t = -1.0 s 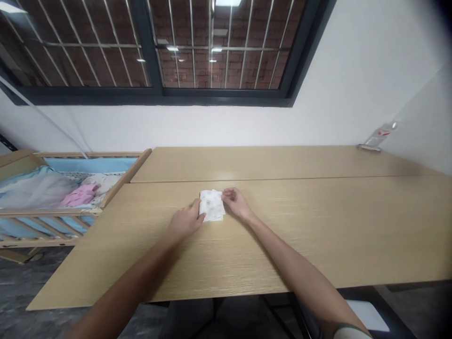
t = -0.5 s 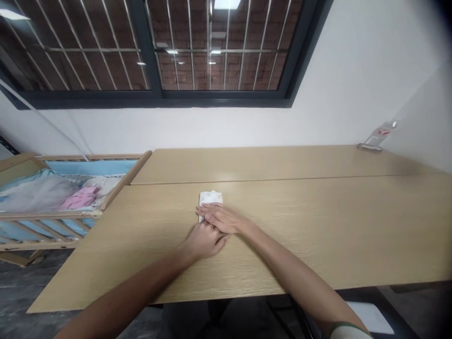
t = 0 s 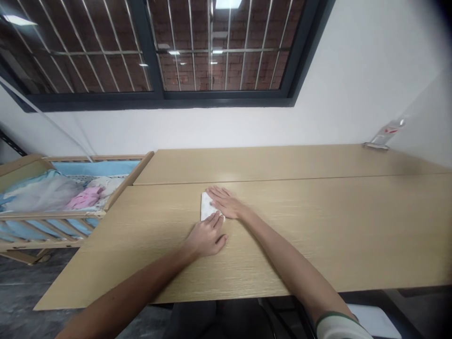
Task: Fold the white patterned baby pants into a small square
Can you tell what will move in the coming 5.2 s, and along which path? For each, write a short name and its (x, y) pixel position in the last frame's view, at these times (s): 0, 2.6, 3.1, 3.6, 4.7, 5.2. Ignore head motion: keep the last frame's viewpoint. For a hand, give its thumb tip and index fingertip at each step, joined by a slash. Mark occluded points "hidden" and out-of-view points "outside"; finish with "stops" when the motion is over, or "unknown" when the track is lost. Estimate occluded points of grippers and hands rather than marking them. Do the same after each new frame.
white patterned baby pants: (210, 207) outside outside hidden (216, 203) (212, 203)
right hand: (213, 201)/(207, 190) outside/(151, 317) outside (217, 258)/(213, 248) (230, 184)/(229, 183) (230, 183)/(232, 180)

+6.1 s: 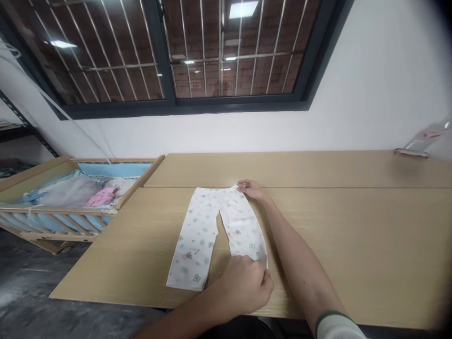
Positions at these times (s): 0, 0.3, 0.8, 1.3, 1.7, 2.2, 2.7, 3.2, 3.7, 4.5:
white patterned baby pants: (218, 209) (203, 228) (191, 243) (190, 242) (190, 242) (190, 242) (190, 242) (190, 242) (190, 242) (210, 227)
left hand: (267, 274)/(262, 283) (224, 265)/(227, 293) (174, 283)/(174, 298) (189, 303)/(187, 279) (198, 307)/(194, 282) (203, 307)/(196, 283) (211, 316)/(206, 286) (210, 318)/(212, 296) (189, 309)/(203, 297) (200, 205)/(203, 201)
right hand: (237, 190)/(238, 184) (220, 181)/(222, 177) (194, 192)/(193, 189) (167, 237)/(162, 220) (178, 261)/(167, 243) (195, 197)/(195, 188) (198, 200)/(197, 190) (203, 202)/(201, 190) (209, 330)/(206, 287) (218, 204)/(220, 194)

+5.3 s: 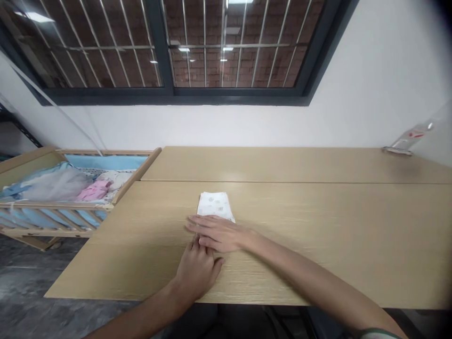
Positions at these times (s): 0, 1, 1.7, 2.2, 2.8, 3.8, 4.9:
left hand: (220, 259)/(210, 245) (203, 221)/(203, 223) (203, 200)/(198, 206) (201, 198)/(200, 200) (215, 205)/(210, 187) (213, 213)/(210, 196) (216, 225)/(212, 205)
right hand: (200, 241)/(186, 226) (231, 243)/(219, 215) (224, 199)/(227, 191) (225, 195)/(221, 190) (215, 205)/(211, 188) (225, 211)/(218, 196) (223, 200)/(227, 196)

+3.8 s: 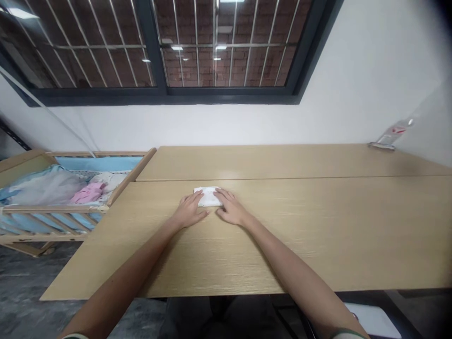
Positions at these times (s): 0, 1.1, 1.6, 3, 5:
white patterned baby pants: (208, 197) (215, 210) (210, 204) (217, 207) outside
left hand: (208, 210)/(205, 194) (212, 222)/(207, 202) (228, 246)/(229, 224) (208, 209)/(205, 210) outside/(104, 336)
right hand: (220, 208)/(213, 193) (218, 197)/(222, 193) (210, 213)/(199, 200) (231, 187)/(229, 182) outside/(143, 313)

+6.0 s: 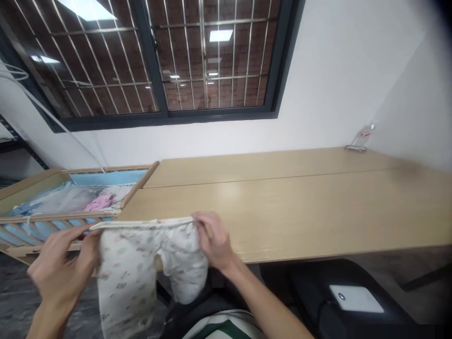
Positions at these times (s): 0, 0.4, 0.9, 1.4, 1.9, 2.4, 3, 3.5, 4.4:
white patterned baby pants: (152, 256) (210, 218) (211, 208) (211, 202) (211, 202) (210, 199) (200, 211) (198, 230) (200, 218)
left hand: (106, 225)/(100, 219) (178, 186)/(177, 189) (189, 188)/(188, 190) (193, 185)/(190, 185) (261, 235)/(249, 234) (258, 243)/(250, 247) (214, 225)/(216, 245) unknown
right hand: (199, 225)/(191, 219) (230, 180)/(226, 177) (226, 185)/(224, 184) (226, 183)/(224, 182) (223, 182)/(226, 182) (223, 183)/(226, 180) (213, 174)/(215, 173) (192, 184)/(190, 181) (177, 239)/(167, 228)

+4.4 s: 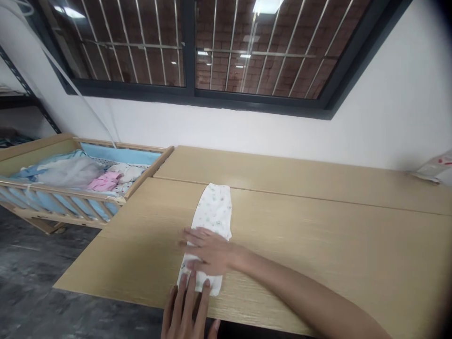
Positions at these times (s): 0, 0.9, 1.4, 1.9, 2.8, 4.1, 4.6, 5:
white patterned baby pants: (210, 228) (210, 228) (210, 228) (230, 253) (224, 224) (225, 223) (228, 212) (227, 207)
left hand: (206, 308)/(206, 283) (228, 311)/(226, 284) (205, 315)/(217, 307) unknown
right hand: (188, 266)/(176, 244) (219, 197)/(215, 184) (241, 337)/(226, 289) (254, 304)/(249, 309) (235, 198)/(234, 195) (227, 205)/(222, 193) (238, 237)/(234, 224) (238, 207)/(240, 208)

